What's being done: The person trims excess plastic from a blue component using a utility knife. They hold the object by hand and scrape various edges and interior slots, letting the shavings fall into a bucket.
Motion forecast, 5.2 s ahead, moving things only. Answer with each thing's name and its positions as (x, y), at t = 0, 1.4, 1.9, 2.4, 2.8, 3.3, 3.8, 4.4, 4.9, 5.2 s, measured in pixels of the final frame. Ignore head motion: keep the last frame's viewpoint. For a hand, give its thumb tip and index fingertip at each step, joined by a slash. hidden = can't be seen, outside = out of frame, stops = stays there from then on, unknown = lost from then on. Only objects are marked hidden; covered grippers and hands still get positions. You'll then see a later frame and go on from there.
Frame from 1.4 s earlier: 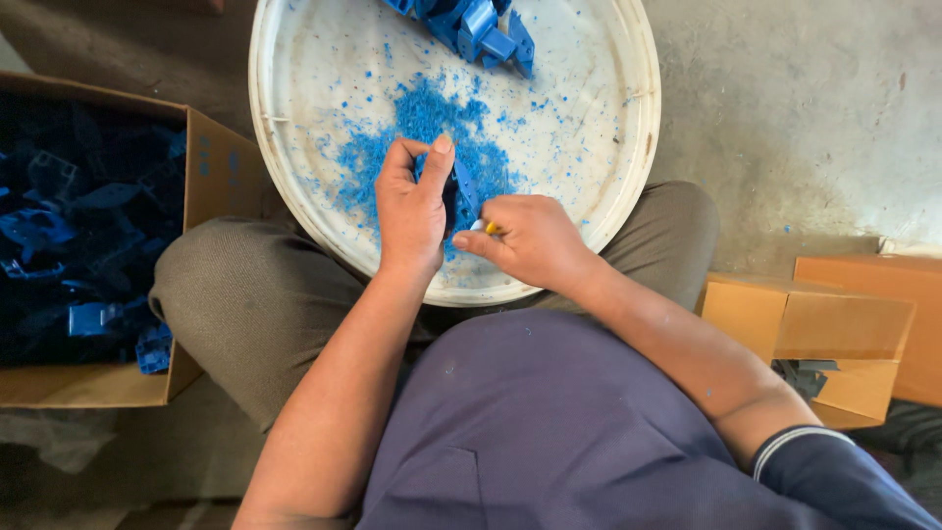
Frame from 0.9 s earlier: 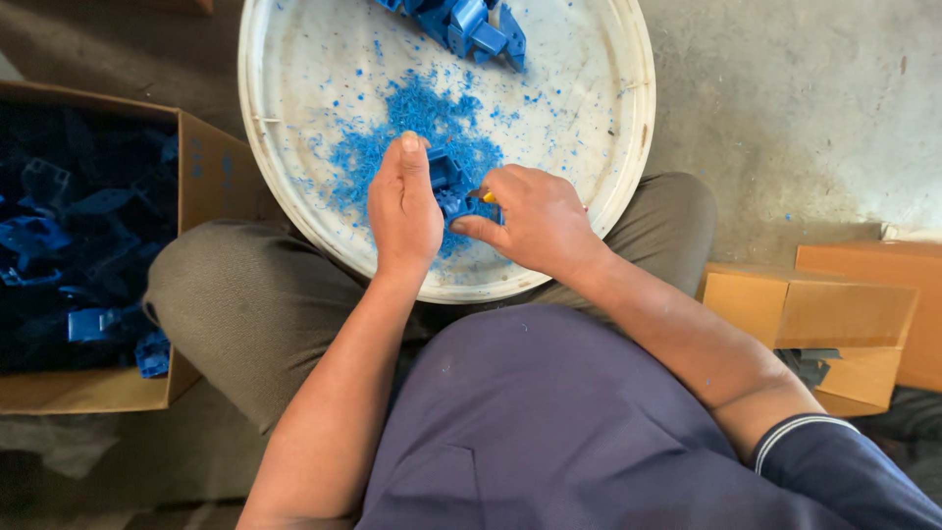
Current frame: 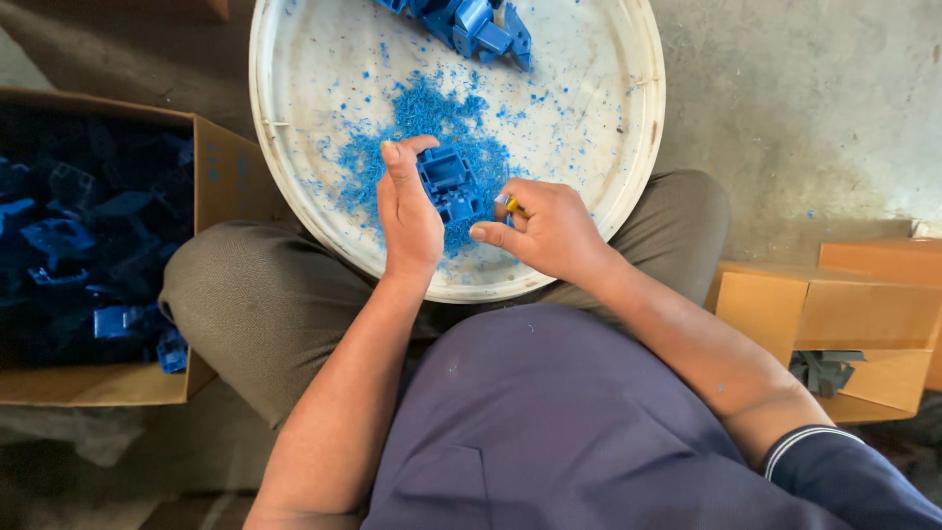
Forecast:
yellow utility knife: (514, 208) (520, 240) (482, 192) (473, 197) (478, 206) (500, 158) (470, 190) (465, 204) (465, 203) (476, 189)
blue plastic component: (447, 183) (423, 166) (459, 165) (459, 173) (459, 174) (456, 161) (447, 174) stops
left hand: (385, 149)/(442, 148) (377, 130)/(390, 144) (441, 120)/(428, 135) (440, 127)/(429, 139) (441, 134)/(427, 139) (439, 125)/(436, 120) (421, 140)/(421, 145) (422, 138)/(419, 148) (414, 133)/(412, 146) (414, 134)/(410, 150)
right hand: (475, 239)/(508, 219) (517, 183)/(490, 190) (496, 220)/(494, 203) (487, 224)/(476, 208) (493, 234)/(488, 220) (504, 178)/(476, 178) (479, 214)/(483, 214) (481, 232)/(478, 223) (481, 232)/(477, 211) (488, 216)/(498, 210)

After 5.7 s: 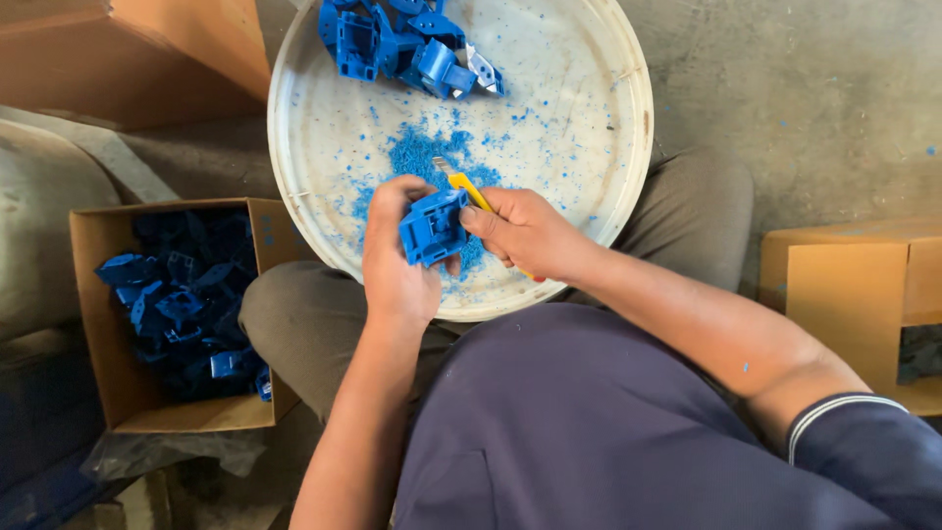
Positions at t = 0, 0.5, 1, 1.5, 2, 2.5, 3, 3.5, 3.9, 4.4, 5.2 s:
yellow utility knife: (471, 193) (491, 236) (480, 256) (479, 252) (476, 249) (485, 250) (480, 255) (484, 257) (483, 255) (484, 253) (488, 246)
blue plastic component: (436, 228) (439, 241) (447, 250) (450, 249) (449, 254) (437, 253) (443, 259) (442, 260) (442, 259) stops
left hand: (391, 194)/(417, 188) (484, 288)/(446, 211) (487, 293)/(468, 236) (503, 266)/(467, 225) (503, 260)/(455, 225) (488, 276)/(445, 225) (490, 287)/(458, 236) (490, 291)/(459, 237) (490, 289)/(458, 236) (491, 285)/(458, 234) (475, 261)/(456, 227)
right hand: (467, 216)/(475, 239) (504, 247)/(487, 220) (493, 269)/(489, 242) (508, 267)/(492, 241) (504, 265)/(488, 238) (493, 265)/(486, 245) (492, 269)/(490, 247) (493, 272)/(490, 247) (495, 269)/(491, 246) (496, 266)/(492, 243) (499, 249)/(501, 251)

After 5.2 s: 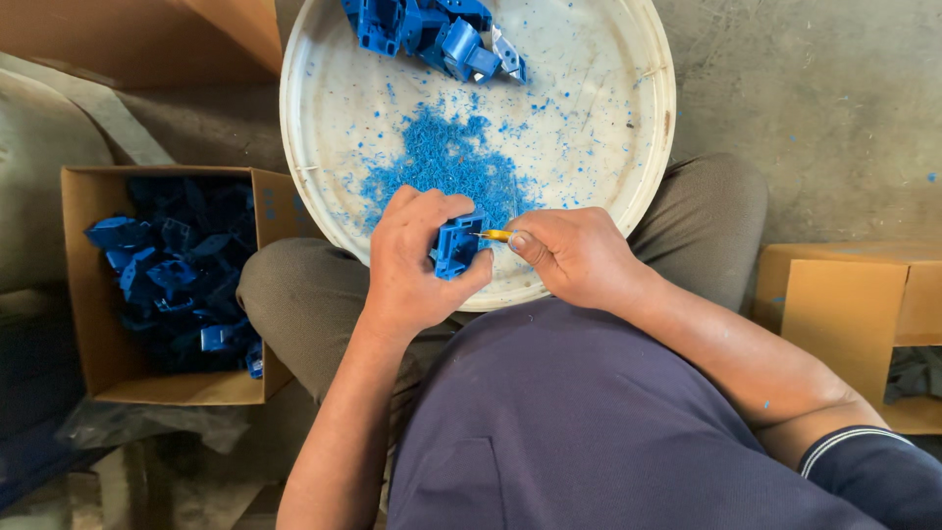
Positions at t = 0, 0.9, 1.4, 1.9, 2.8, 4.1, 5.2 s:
yellow utility knife: (497, 236) (497, 235) (491, 228) (490, 235) (500, 218) (492, 246) (500, 255)
left hand: (484, 250)/(468, 214) (493, 255)/(477, 216) (521, 253)/(463, 207) (521, 261)/(471, 215) (512, 244)/(466, 207) (513, 265)/(483, 222) (512, 279)/(489, 226)
right hand: (509, 240)/(510, 241) (508, 245)/(499, 228) (522, 244)/(493, 202) (505, 238)/(503, 245) (513, 232)/(504, 221) (510, 249)/(506, 250) (509, 271)/(511, 243)

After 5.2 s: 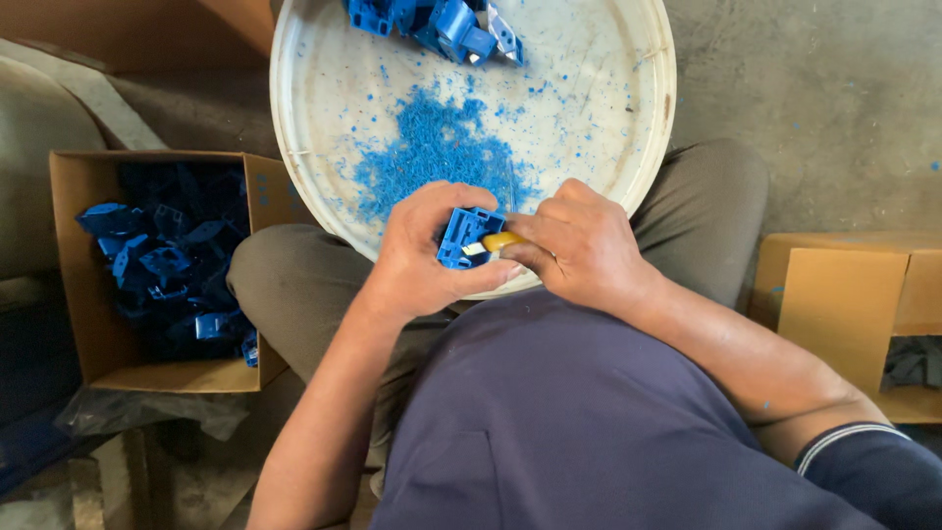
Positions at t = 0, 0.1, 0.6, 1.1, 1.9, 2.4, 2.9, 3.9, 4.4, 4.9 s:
yellow utility knife: (499, 241) (499, 243) (497, 227) (494, 242) (540, 189) (519, 157) (514, 152) (517, 191) (589, 86) (581, 51)
blue plastic component: (468, 238) (466, 240) (457, 229) (463, 236) (468, 205) (482, 198) (455, 204) (451, 211) (197, 239) hidden
blue plastic component: (505, 37) (505, 37) (505, 37) (505, 37) (505, 37) (505, 37) (505, 37) (505, 37) (505, 37) (532, 24)
left hand: (511, 267)/(488, 211) (512, 264)/(488, 210) (508, 263)/(476, 203) (508, 267)/(481, 211) (493, 228)/(455, 164) (502, 219)/(471, 186) (475, 213)/(440, 180) (458, 219)/(430, 184) (235, 251)/(164, 235) (440, 209)/(395, 160)
right hand: (507, 258)/(510, 229) (509, 258)/(510, 228) (506, 235)/(502, 217) (504, 253)/(505, 237) (514, 221)/(518, 188) (507, 175)/(508, 187) (522, 171)/(504, 158) (519, 197)/(521, 181) (561, 107)/(573, 84) (553, 47)/(563, 51)

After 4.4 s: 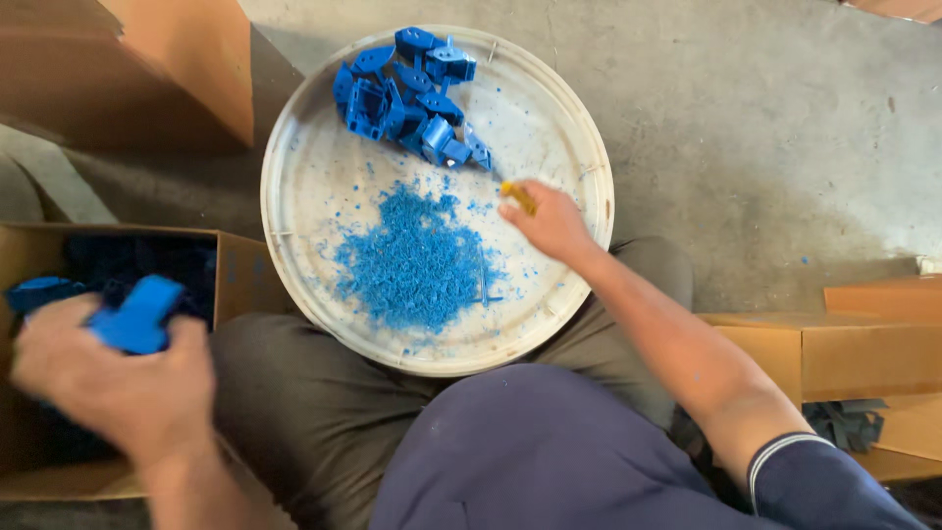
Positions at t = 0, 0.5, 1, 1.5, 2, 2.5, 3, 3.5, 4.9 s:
yellow utility knife: (518, 196) (510, 169) (500, 211) (456, 256) (442, 277) (449, 279) (449, 284) (447, 289) (452, 295)
blue plastic component: (478, 152) (480, 149) (430, 256) (409, 284) (406, 290) (409, 295) (408, 296) (410, 293) (414, 291)
left hand: (175, 329)/(103, 310) (402, 289)/(361, 245) (416, 255)/(419, 225) (398, 241)/(416, 243) (405, 231)/(417, 246) (412, 233)/(419, 247) (414, 234)/(421, 247) (411, 232)/(417, 245) (411, 231)/(413, 245)
right hand: (497, 210)/(505, 193) (488, 164)/(495, 168) (499, 227)/(481, 212) (467, 268)/(448, 250) (421, 331)/(438, 278) (425, 335)/(455, 284) (425, 333)/(455, 287) (422, 330)/(458, 296) (425, 325)/(466, 300)

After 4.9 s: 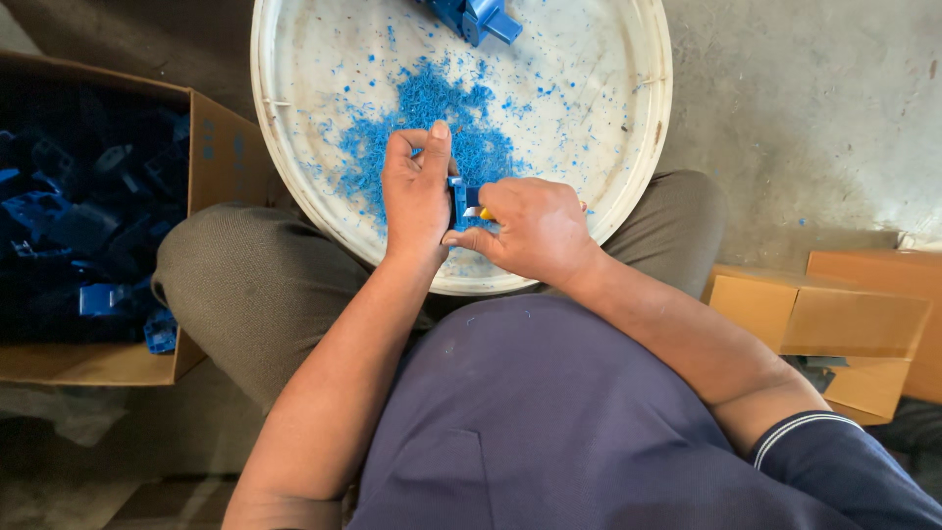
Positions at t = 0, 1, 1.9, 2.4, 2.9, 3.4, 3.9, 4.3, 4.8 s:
yellow utility knife: (481, 213) (509, 164) (502, 176) (498, 189) (506, 198) (502, 173) (499, 182) (493, 202) (494, 181)
blue plastic component: (462, 202) (461, 188) (474, 191) (474, 193) (484, 185) (468, 163) (471, 173) (461, 178) (462, 194)
left hand: (441, 129)/(438, 147) (453, 140)/(468, 153) (459, 142)/(461, 181) (464, 143)/(465, 183) (475, 149)/(465, 179) (448, 168)/(448, 163) (454, 177)/(450, 172) (447, 148)/(451, 158) (448, 140)/(451, 171)
right hand: (447, 244)/(495, 222) (475, 214)/(509, 170) (462, 235)/(505, 185) (460, 234)/(505, 196) (475, 211)/(510, 214) (464, 203)/(505, 186) (465, 200)/(507, 201) (462, 216)/(505, 210) (459, 245)/(496, 188)

